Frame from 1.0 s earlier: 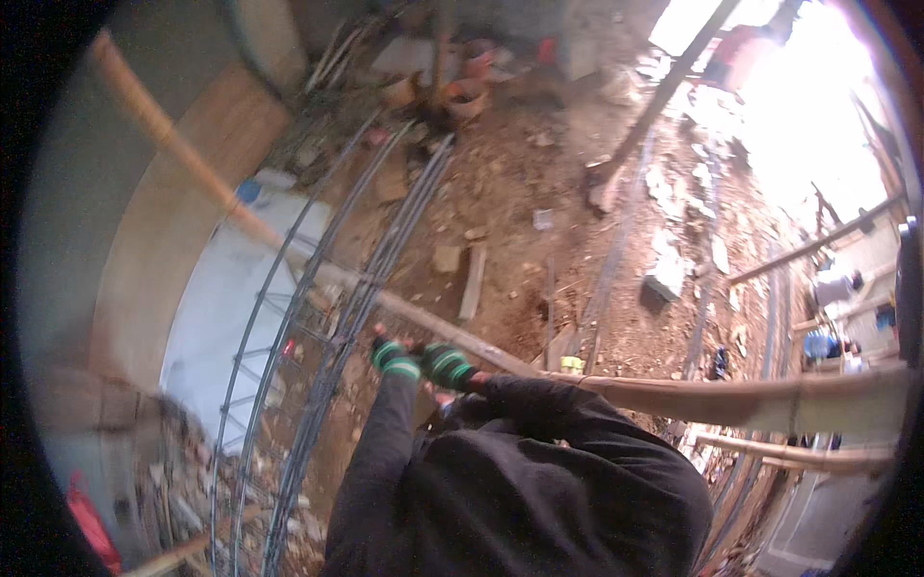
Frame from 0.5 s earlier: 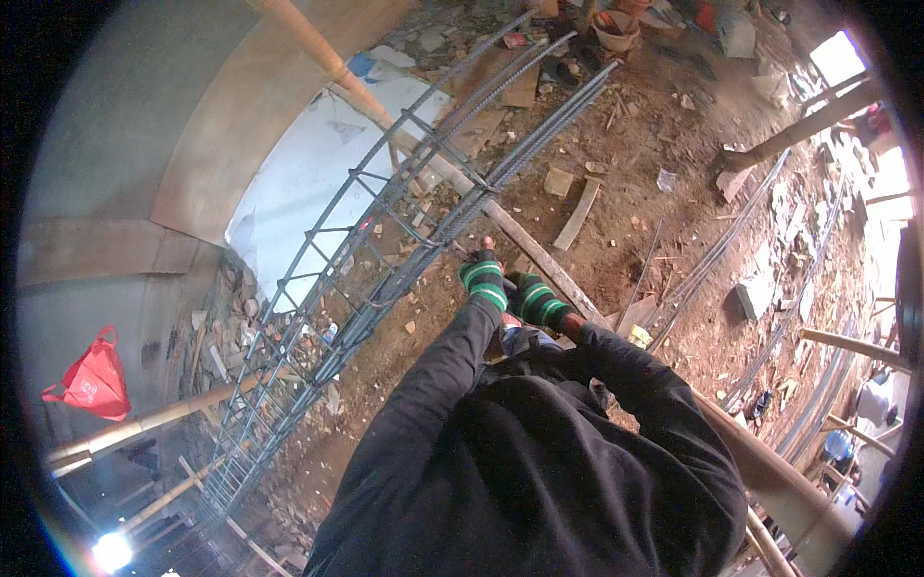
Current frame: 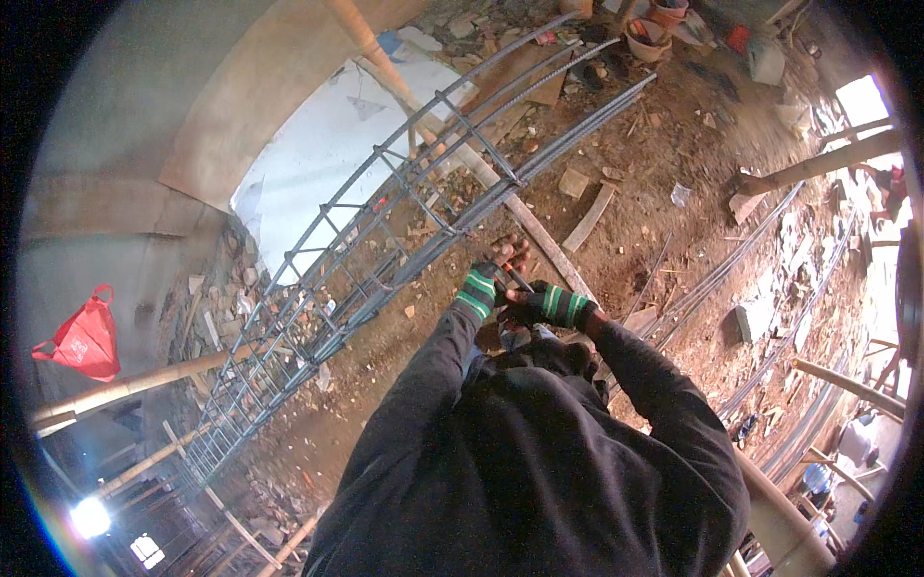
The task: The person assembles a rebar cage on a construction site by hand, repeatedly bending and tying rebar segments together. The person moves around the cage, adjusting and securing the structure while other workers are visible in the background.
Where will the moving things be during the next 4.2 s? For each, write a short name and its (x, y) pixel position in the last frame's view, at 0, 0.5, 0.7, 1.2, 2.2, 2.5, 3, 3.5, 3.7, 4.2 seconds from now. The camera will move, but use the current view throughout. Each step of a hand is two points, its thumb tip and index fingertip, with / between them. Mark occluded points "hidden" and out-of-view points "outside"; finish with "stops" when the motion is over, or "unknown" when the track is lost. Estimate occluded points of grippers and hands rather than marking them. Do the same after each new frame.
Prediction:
black pincer pliers with orange bands: (515, 277) (515, 290) (510, 285) (513, 278) (510, 279) (512, 281) (526, 270) (527, 277) (520, 281) (512, 302)
thin tie wire: (500, 251) (480, 245) (482, 244) (479, 246) (482, 247) (488, 250) (495, 246) (496, 246) (491, 245) (486, 246)
left hand: (505, 248)/(511, 240) (496, 244)/(500, 251) (511, 240)/(500, 257) (508, 237)/(502, 254) (514, 238)/(514, 252) (516, 245)/(512, 241) (529, 237)/(530, 240) (526, 228)/(532, 252) (528, 239)/(526, 260) (509, 242)/(508, 254)
right hand: (510, 299)/(511, 309) (516, 292)/(511, 307) (511, 310)/(510, 290) (508, 288)/(515, 274) (507, 296)/(510, 271) (510, 307)/(507, 274) (532, 291)/(530, 280) (530, 289)/(524, 281) (522, 292)/(518, 283) (504, 302)/(504, 311)

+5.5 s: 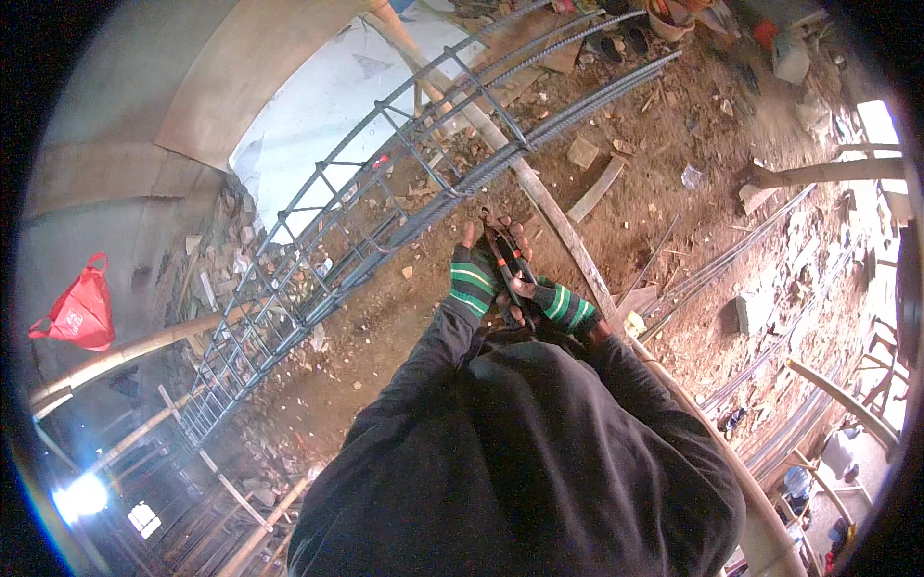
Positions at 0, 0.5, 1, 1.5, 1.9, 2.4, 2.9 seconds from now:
black pincer pliers with orange bands: (505, 267) (475, 274) (493, 149) (488, 131) stops
thin tie wire: (488, 221) (461, 231) (439, 258) (429, 270) (434, 269) (426, 244) (419, 236)
left hand: (469, 225)/(505, 222) (456, 238)/(476, 233) (429, 255)/(445, 259) (418, 275)/(436, 259) (426, 265)/(447, 257) (411, 253)/(419, 248) (414, 240)/(407, 228)
right hand: (513, 280)/(506, 295) (493, 320)/(491, 305) (491, 206)/(491, 164) (485, 195)/(492, 165) (437, 288)/(431, 274) (442, 239)/(434, 217) (429, 243)/(423, 221)

